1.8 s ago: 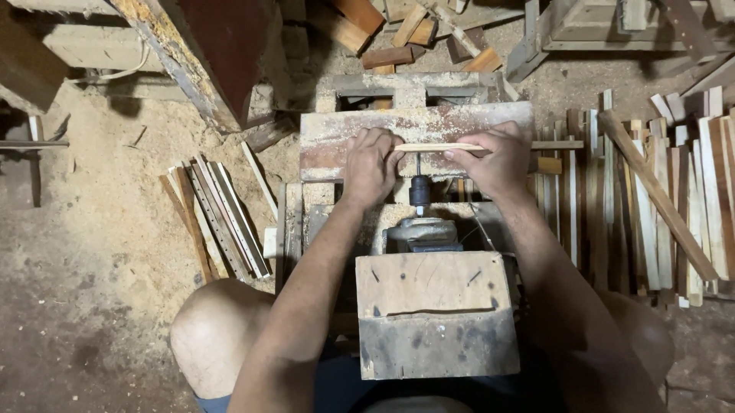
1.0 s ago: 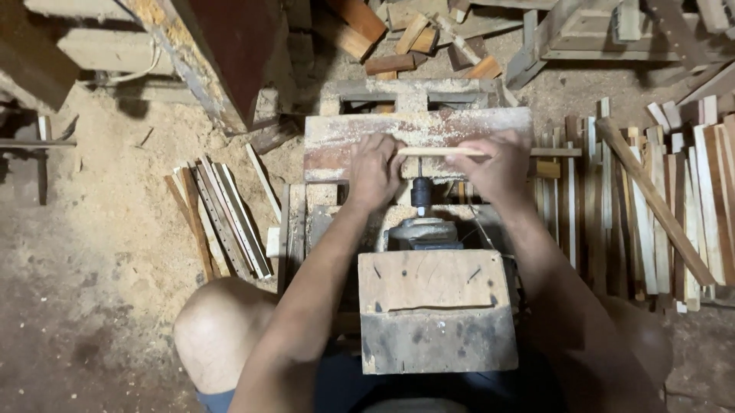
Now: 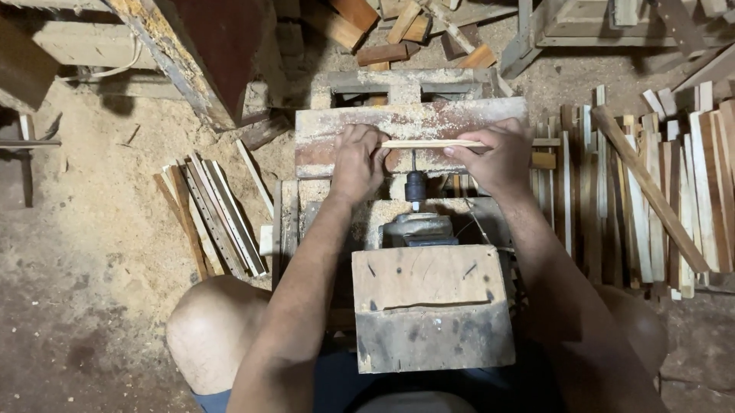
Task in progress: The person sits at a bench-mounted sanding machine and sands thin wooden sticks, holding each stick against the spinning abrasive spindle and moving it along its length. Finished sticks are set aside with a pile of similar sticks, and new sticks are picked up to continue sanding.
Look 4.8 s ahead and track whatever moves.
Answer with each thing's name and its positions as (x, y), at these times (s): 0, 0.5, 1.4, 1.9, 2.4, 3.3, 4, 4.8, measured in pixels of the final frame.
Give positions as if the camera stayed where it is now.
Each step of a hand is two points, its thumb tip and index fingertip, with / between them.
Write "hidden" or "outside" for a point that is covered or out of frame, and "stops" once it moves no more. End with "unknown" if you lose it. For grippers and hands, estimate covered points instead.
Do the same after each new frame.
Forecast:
light tan wooden stick: (466, 143) (462, 147) (449, 141) (446, 145) (429, 139) (426, 143) (421, 135) (414, 142)
right hand: (450, 151)/(460, 138) (449, 156)/(459, 142) (437, 145)/(445, 135) (436, 148)/(443, 139) (445, 148)/(456, 131) (443, 151)/(455, 138) (451, 143)/(462, 127) (449, 148)/(456, 136)

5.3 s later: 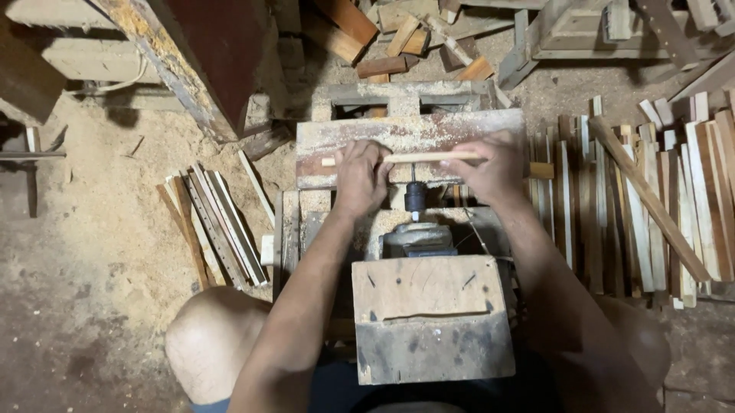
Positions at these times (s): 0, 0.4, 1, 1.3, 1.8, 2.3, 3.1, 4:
light tan wooden stick: (416, 157) (401, 155) (400, 158) (400, 160) (392, 152) (389, 157) (390, 162) (373, 155)

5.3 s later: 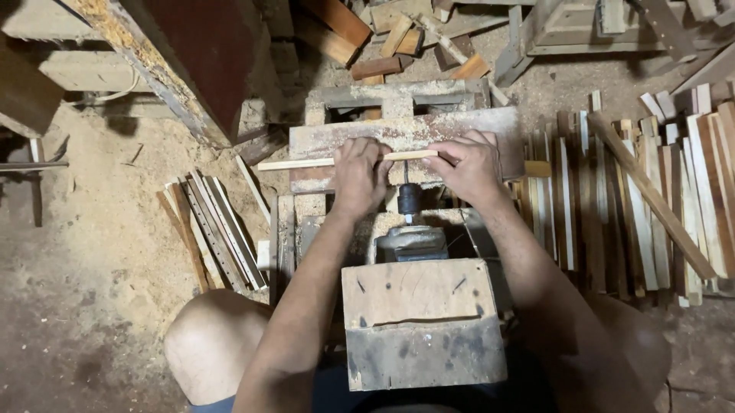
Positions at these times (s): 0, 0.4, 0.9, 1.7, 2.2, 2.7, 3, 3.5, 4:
light tan wooden stick: (348, 161) (347, 163) (345, 165) (332, 162) (331, 163) (331, 164) (330, 164) (330, 172) (237, 215)
left hand: (389, 163)/(385, 158) (389, 166)/(386, 161) (388, 168)/(384, 165) (389, 165)/(388, 157) (390, 163)/(387, 160) (388, 166)/(384, 163) (389, 167)/(385, 166) (314, 183)/(312, 175) (246, 230)/(246, 225)
right hand: (427, 161)/(430, 151) (429, 163)/(431, 153) (425, 165)/(427, 155) (423, 160)/(420, 151) (422, 162)/(420, 152) (422, 164)/(418, 155) (423, 168)/(420, 160) (421, 161)/(418, 147) (266, 216)/(259, 205)

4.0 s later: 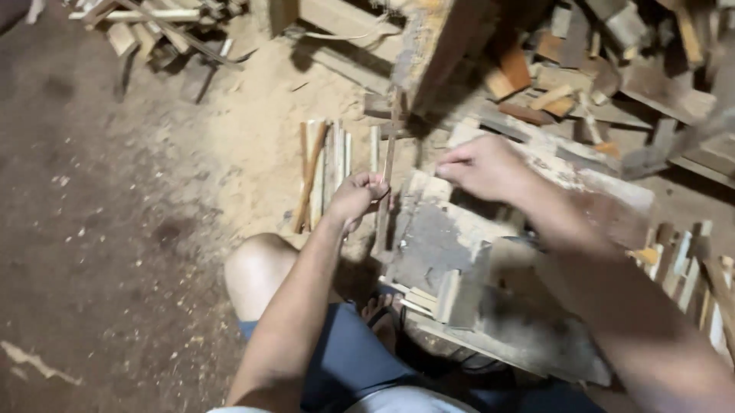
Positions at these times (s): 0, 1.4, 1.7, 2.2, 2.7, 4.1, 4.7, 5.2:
light tan wooden stick: (388, 172) (375, 179) stops
pale white wooden stick: hidden hidden hidden hidden (642, 319) (570, 199) (581, 216) (608, 232)
left hand: (390, 186)/(388, 184) (398, 167)/(402, 160) (546, 175)/(548, 154) (678, 259)/(656, 248) (675, 280)/(656, 260) (504, 169)/(507, 161) (495, 189)/(496, 184) (519, 206)/(520, 203)
right hand: (441, 175)/(437, 166) (398, 178)/(394, 182) (585, 192)/(578, 164) (662, 318)/(663, 317) (633, 325)/(641, 331) (603, 231)/(617, 217) (585, 222)/(592, 209) (563, 222)/(578, 209)

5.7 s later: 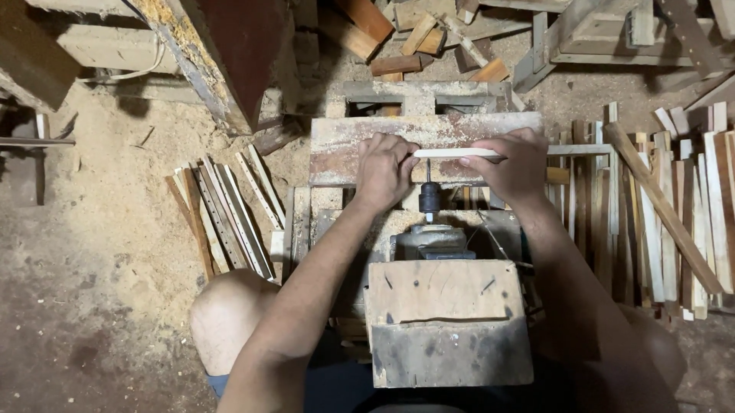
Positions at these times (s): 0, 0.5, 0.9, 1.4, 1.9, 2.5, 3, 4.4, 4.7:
pale white wooden stick: (513, 150) (511, 157) (509, 159) (511, 163) (497, 153) (496, 153) (496, 156) (483, 151) (483, 153)
left hand: (417, 160)/(416, 156) (419, 163)/(416, 160) (416, 165)/(414, 162) (417, 172)/(413, 170) (408, 159)/(408, 153) (413, 160)/(409, 159) (411, 163)/(409, 162) (397, 158)/(395, 156) (397, 161)/(394, 158)
right hand: (463, 160)/(473, 145) (464, 164)/(473, 153) (463, 167)/(472, 155) (460, 171)/(471, 154) (449, 160)/(458, 146) (450, 164)/(459, 150) (450, 166)/(459, 152) (468, 161)/(483, 147) (466, 162)/(482, 149)

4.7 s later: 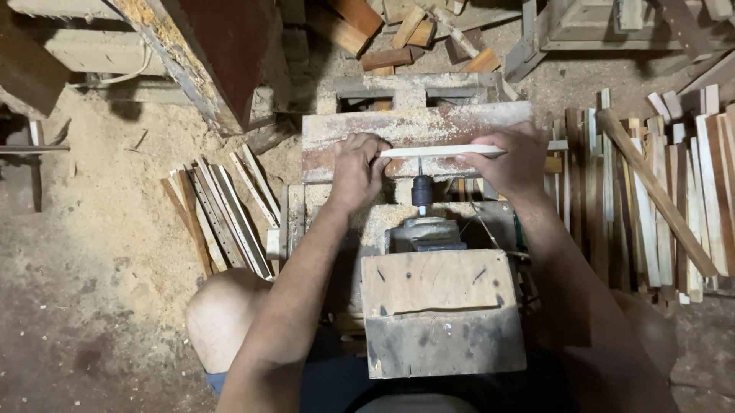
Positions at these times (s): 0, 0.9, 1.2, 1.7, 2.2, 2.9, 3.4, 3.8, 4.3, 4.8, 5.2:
pale white wooden stick: (473, 148) (468, 147) (458, 145) (454, 145) (453, 148) (451, 142) (439, 145) (437, 146) (436, 149) (431, 143) (425, 143)
right hand: (458, 157)/(473, 144) (451, 157)/(461, 138) (443, 155)/(447, 140) (440, 154)/(444, 141) (440, 156)/(443, 145) (446, 149)/(449, 136) (450, 155)/(458, 138) (449, 155)/(457, 140) (450, 158)/(456, 146) (456, 146)/(462, 132) (457, 151)/(466, 137)

